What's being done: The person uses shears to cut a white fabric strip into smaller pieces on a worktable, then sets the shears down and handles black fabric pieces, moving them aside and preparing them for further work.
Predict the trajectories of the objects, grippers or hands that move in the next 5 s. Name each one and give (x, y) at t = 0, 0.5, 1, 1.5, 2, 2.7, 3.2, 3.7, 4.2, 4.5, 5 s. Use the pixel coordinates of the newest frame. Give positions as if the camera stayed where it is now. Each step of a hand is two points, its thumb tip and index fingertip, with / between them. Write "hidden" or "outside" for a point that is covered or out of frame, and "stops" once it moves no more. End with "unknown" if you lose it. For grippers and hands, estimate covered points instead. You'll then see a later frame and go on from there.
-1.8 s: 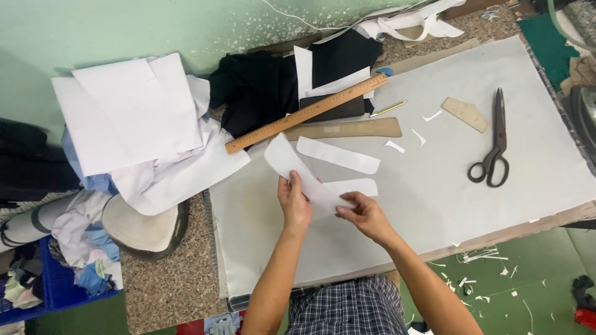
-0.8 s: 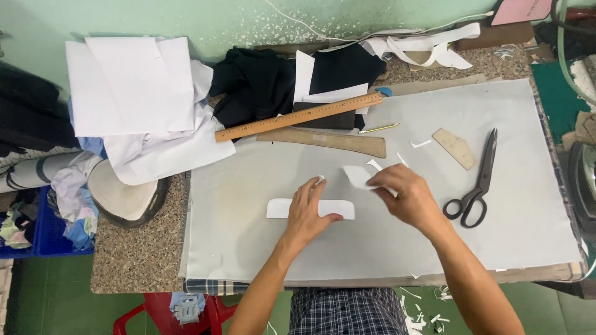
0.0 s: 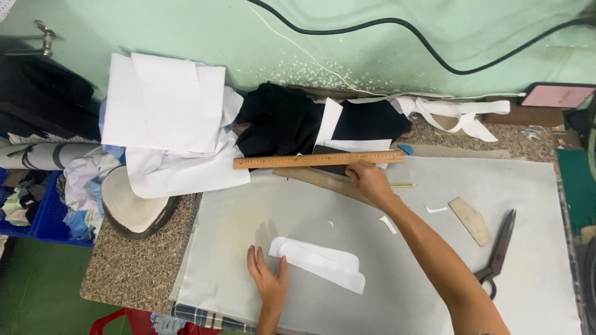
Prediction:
white collar-shaped fabric strip: (359, 145) (361, 142) (309, 255) (322, 266) (322, 266) (322, 266) (322, 266) hidden hidden hidden hidden
white collar-shaped fabric strip: (329, 122) (329, 122) (329, 122) (329, 122) (352, 136) (277, 254) (324, 262) stops
long narrow white fabric band: (466, 108) (466, 108) (466, 108) (466, 108) (466, 108) (466, 108) (466, 108) (466, 108) (475, 105) (461, 202) (299, 266)
left hand: (284, 258)/(259, 247) (289, 258)/(269, 248) (256, 236)/(271, 229) (266, 253)/(236, 246) (263, 251)/(236, 246) (242, 238)/(252, 231) (243, 240)/(228, 233) (371, 240)/(367, 226) (381, 208)/(376, 197) (418, 231)/(400, 182) (278, 273)/(280, 271)
right hand: (349, 172)/(349, 173) (350, 138)/(354, 136) (339, 256)/(340, 256) (330, 165)/(322, 163) (348, 133)/(347, 144) (333, 267)/(338, 269) (369, 246)/(380, 237) (505, 127)/(515, 121) (512, 106)/(523, 92) (473, 196)/(450, 183) (366, 270)/(354, 262)

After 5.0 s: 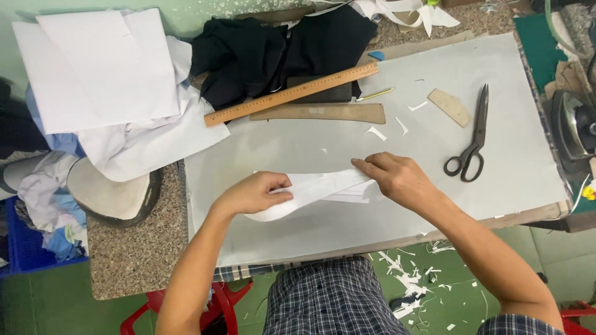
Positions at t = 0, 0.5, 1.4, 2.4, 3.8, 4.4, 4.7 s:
white collar-shaped fabric strip: (340, 194) (323, 193) (331, 209) (358, 116) hidden hidden hidden
long narrow white fabric band: (307, 188) (317, 182) (327, 204) (357, 113) hidden hidden hidden
large black shears: (475, 141) (475, 141) (475, 141) (475, 141) (475, 141) (478, 134) (485, 115)
crumpled black fabric: (238, 61) (238, 61) (238, 61) (238, 61) (235, 78) (244, 79) (244, 79)
left hand: (290, 198)/(290, 197) (301, 186)/(294, 166) (329, 211)/(325, 208) (315, 91)/(301, 89) (279, 110)/(273, 100) (329, 151)/(322, 132) (345, 168)/(333, 147)
right hand: (372, 167)/(359, 164) (360, 199)/(364, 173) (342, 210)/(340, 196) (357, 128)/(366, 136) (254, 35)/(252, 33) (455, 131)/(487, 124) (485, 115)/(492, 103)

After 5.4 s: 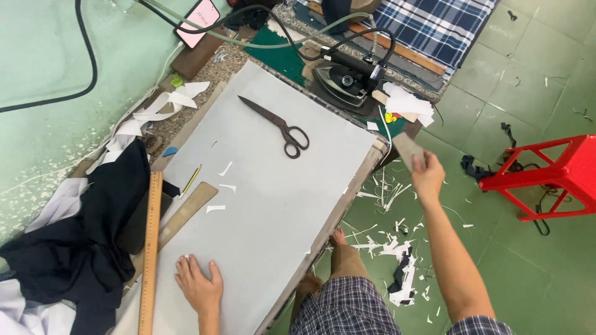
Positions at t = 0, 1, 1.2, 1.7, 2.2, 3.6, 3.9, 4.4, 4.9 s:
wooden ruler: (150, 256) (150, 256) (150, 256) (150, 256) (150, 256) (150, 256) (157, 255) (45, 248) (45, 248)
large black shears: (278, 125) (278, 125) (278, 125) (278, 125) (278, 125) (278, 125) (277, 116) (263, 137) (263, 137)
small cardboard template: (408, 151) (419, 108) stops
dark rectangular block: (143, 221) (143, 221) (143, 221) (143, 221) (143, 221) (143, 221) (143, 221) (147, 218) (133, 212)
left hand: (211, 263)/(190, 256) (251, 257)/(227, 256) (252, 256)/(228, 255) (249, 257)/(226, 253) (248, 252)/(225, 251) (190, 285)/(175, 284) (161, 271)/(146, 260) (181, 233)/(164, 215) (141, 223)/(128, 209)
right hand: (416, 157)/(422, 151) (424, 168)/(396, 155) (415, 180)/(402, 176) (304, 126)/(297, 112) (367, 84)/(358, 57) (245, 149)/(236, 136) (273, 119)/(276, 109) (256, 141)/(253, 132) (257, 139)/(254, 132)

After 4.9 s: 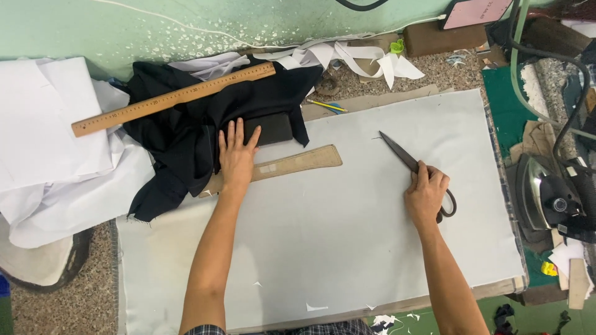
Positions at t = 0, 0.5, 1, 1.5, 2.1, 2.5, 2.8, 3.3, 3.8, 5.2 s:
wooden ruler: (174, 99) (174, 99) (174, 99) (174, 99) (174, 99) (174, 88) (189, 127) (346, 198) (272, 316) (292, 294)
large black shears: (420, 173) (427, 145) stops
blue tailor's chalk: (335, 107) (329, 107) (356, 100) stops
left hand: (256, 147)/(259, 127) (282, 220)/(265, 203) (280, 217)/(261, 203) (191, 323)/(164, 326) (219, 236)/(198, 224) (217, 236)/(198, 224) (215, 237)/(194, 225) (250, 189)/(236, 171) outside (204, 263)/(192, 239)
right hand: (416, 172)/(421, 164) (330, 114)/(335, 101) (315, 144)/(315, 139) (334, 170)/(332, 151) (238, 110)/(230, 104) (203, 79)/(201, 75) (270, 166)/(273, 161) (371, 230)/(378, 225) (315, 316)/(283, 315) (273, 324)/(283, 308)

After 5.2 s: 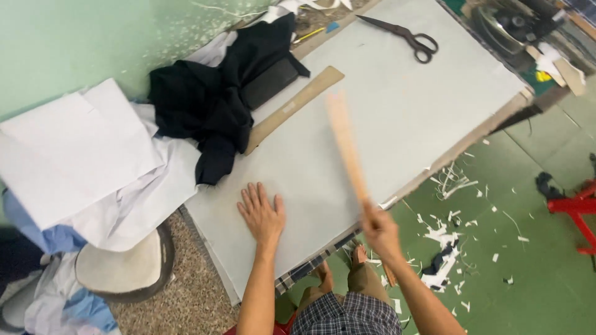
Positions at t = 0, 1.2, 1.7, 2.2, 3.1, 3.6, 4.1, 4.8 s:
wooden ruler: (361, 191) (355, 128) (311, 84) stops
steam iron: (514, 23) (514, 23) (514, 23) (514, 25) (468, 73) (306, 214) (268, 247) (386, 151)
left hand: (279, 198)/(259, 186) (279, 196)/(260, 187) (357, 161)/(333, 157) (397, 113)/(375, 103) (362, 145)/(339, 138) (255, 273)/(234, 281) (254, 276)/(233, 286) (348, 170)/(323, 161)
right hand: (359, 221)/(361, 202) (378, 127)/(369, 121) (401, 39)/(402, 21) (528, 33)/outside (462, 65)/(464, 47) (293, 236)/(287, 215) (248, 272)/(243, 253) (368, 155)/(372, 141)

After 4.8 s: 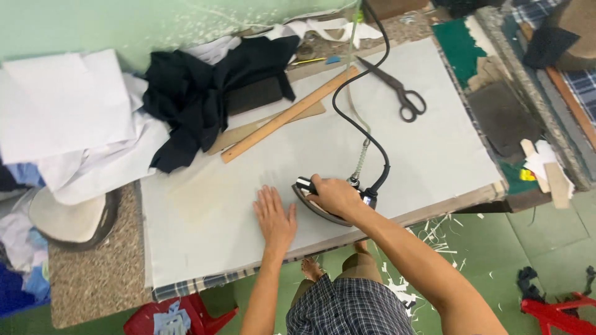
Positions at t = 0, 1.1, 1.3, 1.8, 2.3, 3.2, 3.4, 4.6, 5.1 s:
steam iron: (331, 200) (415, 151) (409, 157) (412, 132) (417, 124) (422, 125) stops
long black fabric piece: hidden (192, 120) (190, 120) (113, 142) (184, 171) (280, 175) (320, 186) (275, 206) (255, 200)
wide black fabric piece: (256, 61) (256, 61) (256, 61) (256, 61) (256, 61) (256, 61) (256, 61) (235, 61) (297, 140)
left hand: (293, 204)/(274, 189) (234, 148)/(212, 136) (210, 125)/(210, 124) (106, 208)/(102, 204) (270, 217)/(269, 212) (198, 253)/(194, 245) (221, 232)/(218, 224) (284, 223)/(263, 229) (255, 219)/(240, 217)
right hand: (308, 199)/(318, 187) (398, 128)/(415, 128) (392, 133)/(410, 132) (398, 112)/(415, 110) (432, 143)/(430, 114) (368, 169)/(376, 166) (400, 175)/(403, 172) (252, 33)/(247, 34) (360, 159)/(353, 161)

